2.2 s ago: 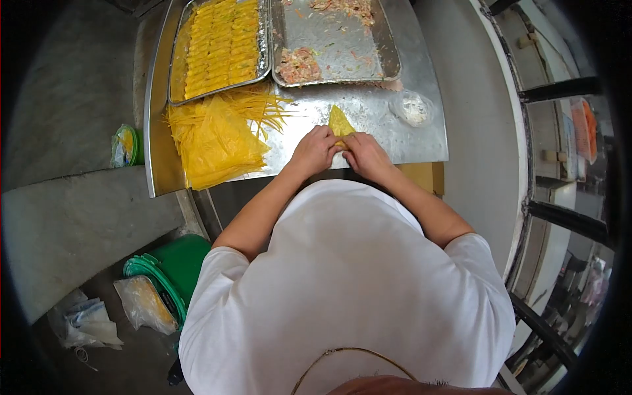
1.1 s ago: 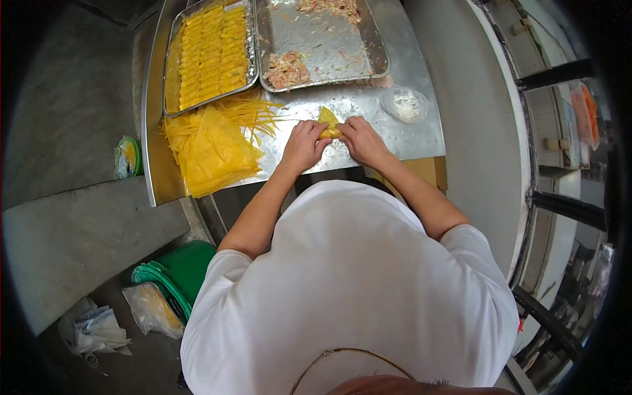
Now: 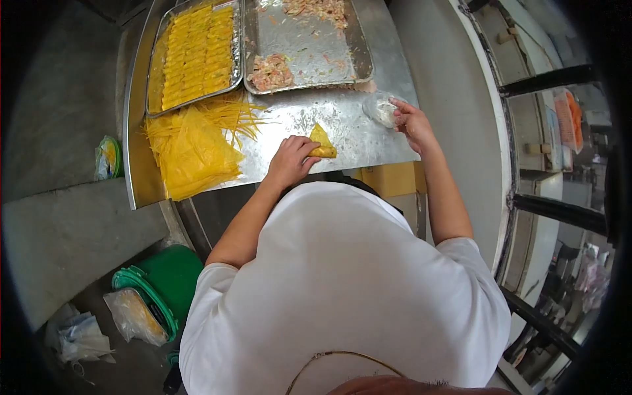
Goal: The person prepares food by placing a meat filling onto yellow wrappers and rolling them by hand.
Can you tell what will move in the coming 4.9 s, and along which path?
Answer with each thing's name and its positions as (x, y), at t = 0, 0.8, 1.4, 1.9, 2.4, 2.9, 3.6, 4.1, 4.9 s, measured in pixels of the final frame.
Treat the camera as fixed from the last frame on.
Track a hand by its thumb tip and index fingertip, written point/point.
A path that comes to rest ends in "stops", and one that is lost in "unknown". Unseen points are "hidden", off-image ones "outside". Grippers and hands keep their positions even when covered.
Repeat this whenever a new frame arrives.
yellow spring roll: (322, 147) (320, 147) (317, 134) (315, 124) (309, 126) (248, 56) (217, 9) (214, 8) hidden
left hand: (317, 159)/(318, 145) (318, 159)/(317, 146) (316, 144)/(315, 133) (309, 125)/(307, 113) (209, 151)/(201, 140) (211, 152)/(202, 143) (214, 153)/(204, 143) (214, 153)/(205, 143) (172, 156)/(169, 150)
right hand: (397, 120)/(388, 103) (335, 150)/(325, 134) (323, 139)/(321, 125) (323, 134)/(322, 112) (317, 133)/(307, 116) (253, 60)/(246, 55) (224, 4)/(219, 8) outside (219, 138)/(226, 130)

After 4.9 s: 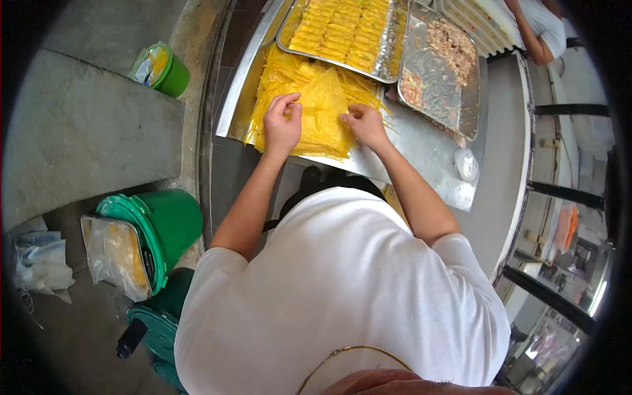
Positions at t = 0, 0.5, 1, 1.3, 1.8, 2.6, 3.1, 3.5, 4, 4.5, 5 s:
triangular yellow wrapper: (326, 111) (317, 111) (337, 115) (339, 114) (344, 128) (437, 165) (431, 163) stops
portion of pink meat filling: hidden hidden hidden hidden hidden hidden (423, 99) (430, 101) (440, 114) (422, 166) (426, 166)
left hand: (298, 104)/(298, 96) (285, 111)/(283, 102) (327, 113)/(327, 101) (289, 107)/(282, 92) (309, 77)/(311, 80) (396, 166)/(400, 155) stops
right hand: (344, 115)/(349, 110) (339, 111)/(348, 106) (341, 116)/(344, 116) (344, 116)/(344, 116) (363, 135)/(363, 135) (459, 154)/(460, 148) (413, 100)/(410, 100) (418, 99)/(417, 100) (425, 104)/(420, 106) (416, 168)/(415, 164) (427, 170)/(426, 167)

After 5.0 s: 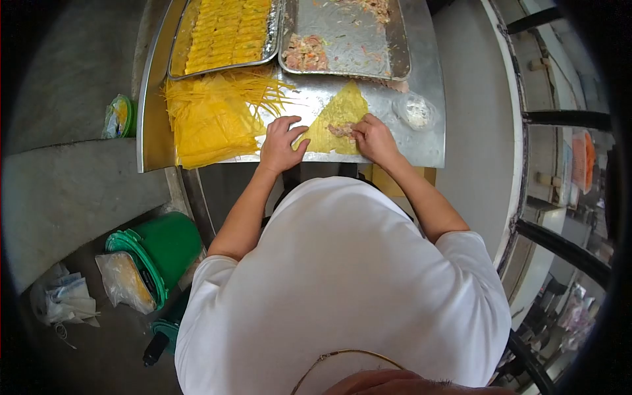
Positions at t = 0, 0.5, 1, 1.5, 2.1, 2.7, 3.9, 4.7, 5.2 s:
right hand: (355, 133)/(354, 130) (356, 136)/(356, 128) (295, 59)/(293, 58) (293, 64)/(301, 63) (342, 120)/(344, 120) (348, 126)/(348, 126) (357, 111)/(356, 109) (342, 134)/(348, 129) (377, 143)/(380, 143)

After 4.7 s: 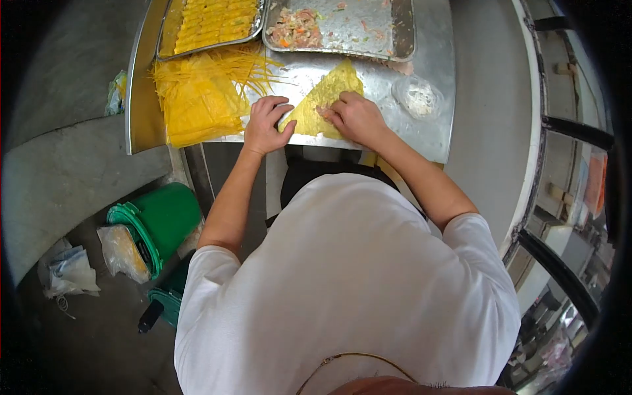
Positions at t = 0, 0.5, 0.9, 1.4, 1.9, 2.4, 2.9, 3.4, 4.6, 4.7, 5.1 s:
triangular yellow wrapper: (326, 103) (335, 108) (335, 107) (336, 107) (347, 99) (336, 100) (335, 106) (334, 128) (342, 115) stops
portion of pink meat filling: (325, 111) (336, 114) (336, 114) (336, 114) (351, 116) hidden hidden hidden hidden hidden hidden
left hand: (292, 122)/(290, 108) (295, 116)/(288, 109) (303, 120)/(296, 119) (307, 116)/(306, 114) (342, 133)/(341, 125) (328, 140)/(331, 119) (318, 148)/(339, 106) (316, 146)/(332, 131) (323, 142)/(330, 136) stops
right hand: (329, 117)/(337, 112) (370, 129)/(374, 129) (364, 130)/(367, 132) (366, 127)/(367, 129) (362, 128)/(363, 128) (337, 128)/(335, 119) (341, 148)/(340, 123) (346, 154)/(339, 135) (352, 143)/(351, 129) (352, 144)/(349, 129) (356, 146)/(351, 123)

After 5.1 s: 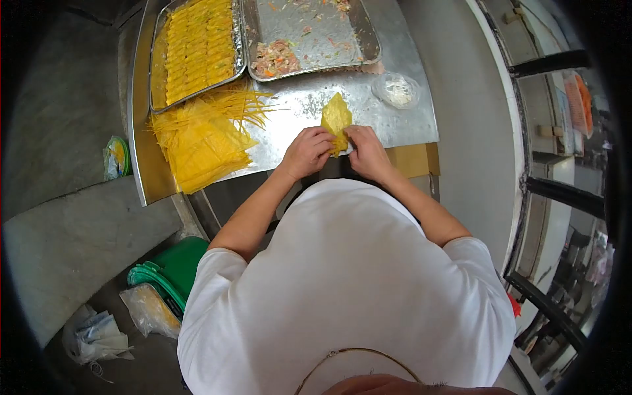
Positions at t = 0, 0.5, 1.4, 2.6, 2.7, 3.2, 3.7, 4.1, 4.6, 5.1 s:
left hand: (327, 153)/(330, 148) (329, 147)/(331, 142) (329, 154)/(332, 148) (328, 158)/(331, 153) (329, 159)/(331, 153) (332, 147)/(332, 141) (334, 142)/(328, 130) (327, 141)/(325, 132) (327, 138)/(325, 127) (324, 127)/(320, 119)
right hand: (357, 148)/(346, 129) (359, 145)/(355, 124) (347, 132)/(346, 131) (353, 126)/(350, 124) (348, 133)/(345, 130) (344, 146)/(344, 138) (342, 135)/(341, 133) (340, 137)/(336, 132) (334, 134)/(332, 125) (333, 129)/(333, 119)

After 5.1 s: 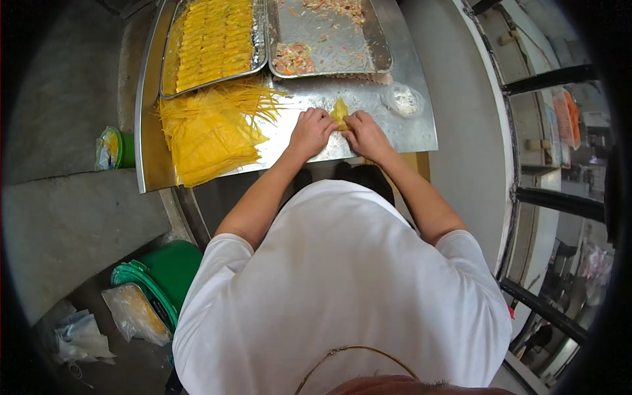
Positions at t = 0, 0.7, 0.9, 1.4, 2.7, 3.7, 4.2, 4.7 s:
right hand: (345, 131)/(345, 122) (416, 115)/(408, 99) (417, 115)/(408, 99) (394, 117)/(373, 98) (412, 103)/(402, 94) (370, 101)/(355, 85) (418, 119)/(405, 105) (420, 118)/(412, 104)

